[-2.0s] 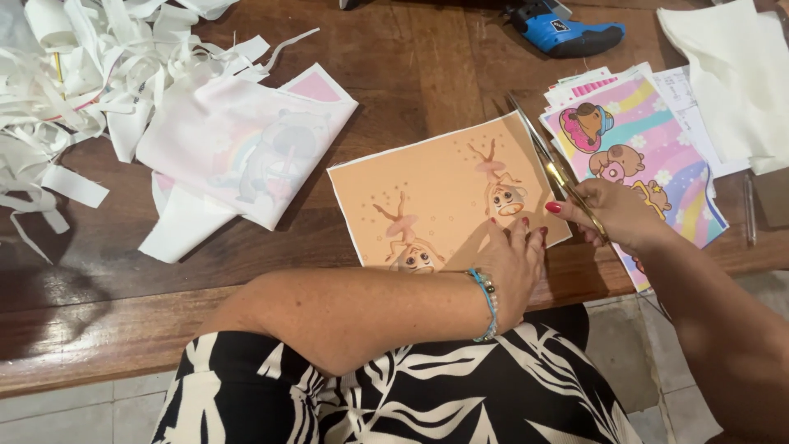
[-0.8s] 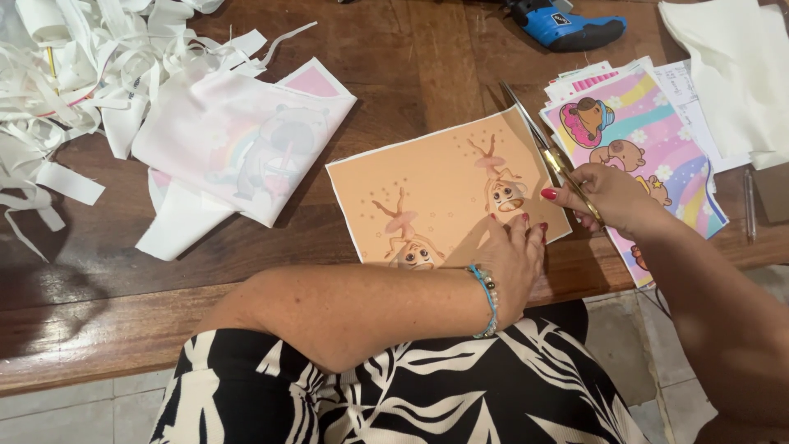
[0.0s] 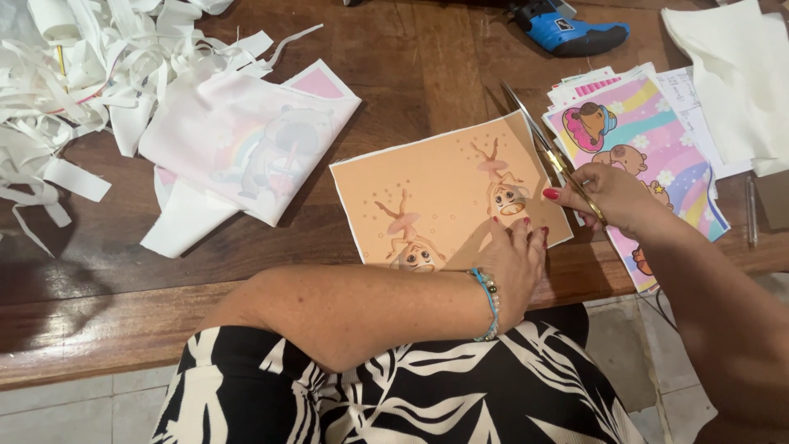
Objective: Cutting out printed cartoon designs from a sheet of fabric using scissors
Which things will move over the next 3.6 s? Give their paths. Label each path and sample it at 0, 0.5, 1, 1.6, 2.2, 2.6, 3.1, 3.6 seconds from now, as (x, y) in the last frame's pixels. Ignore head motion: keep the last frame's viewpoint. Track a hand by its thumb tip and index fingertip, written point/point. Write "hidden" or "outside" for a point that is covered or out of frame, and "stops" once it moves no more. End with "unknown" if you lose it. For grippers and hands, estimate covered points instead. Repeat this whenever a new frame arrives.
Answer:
gold-handled scissors: (555, 163) (554, 162) (553, 160) (554, 154) (643, 179) (636, 210) (630, 210) (513, 117)
left hand: (522, 316)/(546, 246) (524, 312)/(546, 247) (520, 307)/(544, 245) (524, 317)/(547, 246) (561, 296)/(573, 216) (588, 249)/(583, 184) (435, 89)/(430, 68) (352, 189)/(358, 185)
right hand: (545, 193)/(571, 199) (545, 190)/(570, 196) (544, 187)/(567, 191) (542, 182)/(574, 189) (607, 218)/(616, 209) (604, 245)/(614, 232) (604, 248)/(612, 237) (524, 155)/(526, 127)

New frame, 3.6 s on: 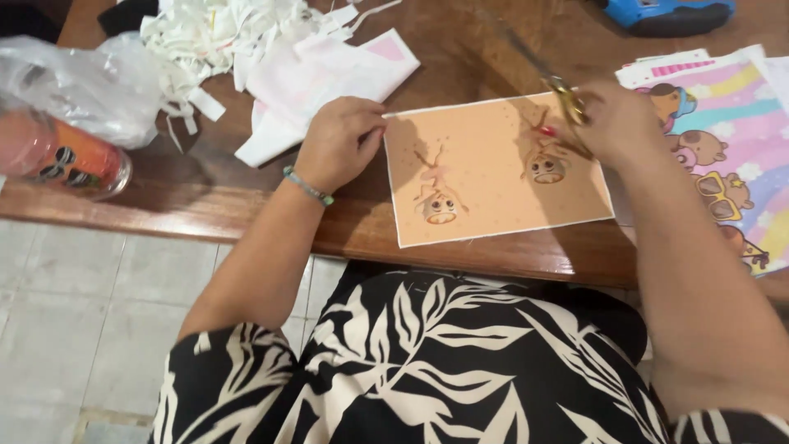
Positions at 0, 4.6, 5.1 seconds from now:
gold-handled scissors: (558, 86) hidden (499, 25)
right hand: (563, 123)/(573, 99) outside/(568, 442) (665, 422)/(661, 410)

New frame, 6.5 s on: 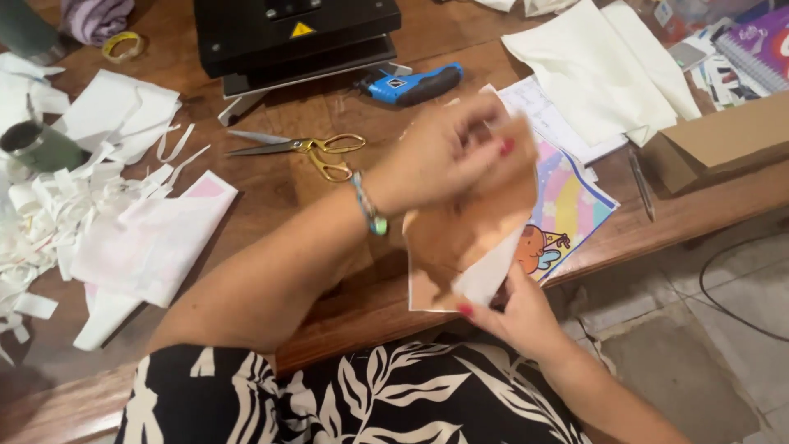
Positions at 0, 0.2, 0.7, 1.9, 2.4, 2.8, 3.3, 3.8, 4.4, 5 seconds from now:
orange ballerina-print fabric: (475, 228) (485, 213) (501, 207) (483, 199) stops
pink capybara-print fabric: (148, 253) (148, 253) (148, 253) (148, 253) (148, 253) (160, 246) (122, 269) (259, 270) (264, 263) (260, 269)
left hand: (501, 146)/(491, 148) (494, 116)/(485, 118) (470, 116)/(468, 114) (281, 237)/(282, 229) (107, 231)/(79, 238) (110, 230)/(89, 257) (217, 245)/(215, 244) (341, 322)/(354, 315) (268, 274)/(277, 273) (304, 346)/(327, 305)
right hand: (471, 305)/(479, 266) (512, 279)/(520, 255) (578, 227)/(598, 204) unknown

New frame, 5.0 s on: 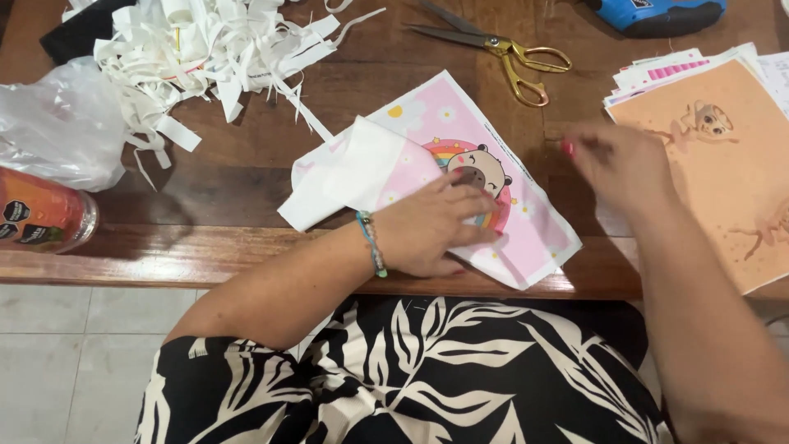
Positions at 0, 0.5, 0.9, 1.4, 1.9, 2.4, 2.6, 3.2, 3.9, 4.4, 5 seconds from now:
gold-handled scissors: (498, 46) (506, 51) (551, 144) (633, 238) (672, 355) (630, 303) (624, 295) (619, 288) (615, 281) (614, 280) (607, 276)
left hand: (460, 269)/(501, 236) (460, 251)/(503, 238) (459, 247)/(503, 236) (515, 268)/(534, 255) (509, 266)/(525, 252) (516, 290)/(534, 261) (504, 300)/(530, 276) (499, 304)/(523, 274) stops
right hand: (575, 148)/(570, 138) (536, 104)/(531, 111) (583, 201)/(581, 195) (627, 316)/(652, 268) (702, 433)/(675, 393) (662, 376)/(626, 346) (647, 366)/(628, 335) (636, 359)/(633, 328) (635, 355)/(635, 323) (632, 354)/(635, 326) (621, 340)/(629, 321)

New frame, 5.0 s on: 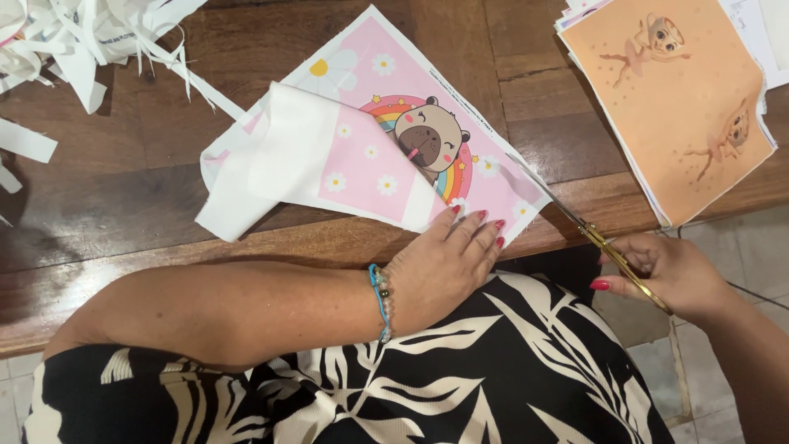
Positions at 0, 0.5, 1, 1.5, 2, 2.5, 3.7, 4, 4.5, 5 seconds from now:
gold-handled scissors: (592, 233) (586, 229) (579, 227) (573, 217) (573, 215) (571, 213) (563, 205) (561, 199) (563, 199) (557, 194)
right hand: (597, 284)/(602, 261) (593, 280)/(596, 261) (582, 277)/(590, 266) (582, 273)/(584, 248) (578, 270)/(583, 252) (578, 269)/(577, 243) (569, 257)/(569, 244) (570, 255)/(567, 231) (571, 250)/(567, 231) (566, 246)/(567, 231)

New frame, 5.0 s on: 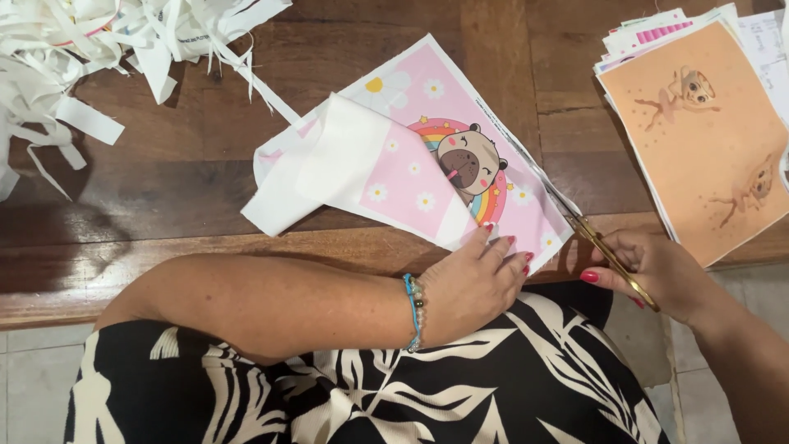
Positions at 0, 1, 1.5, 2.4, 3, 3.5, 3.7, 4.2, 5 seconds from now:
gold-handled scissors: (582, 227) (582, 224) (582, 222) (578, 217) (575, 211) (570, 204) (570, 206) (562, 198) (556, 187)
right hand: (587, 278)/(589, 263) (587, 279)/(589, 261) (580, 275)/(591, 256) (576, 268)/(580, 247) (574, 255)/(585, 249) (567, 249)/(582, 244) (566, 249)/(579, 244) (566, 245)/(582, 235) (558, 233)/(576, 224)

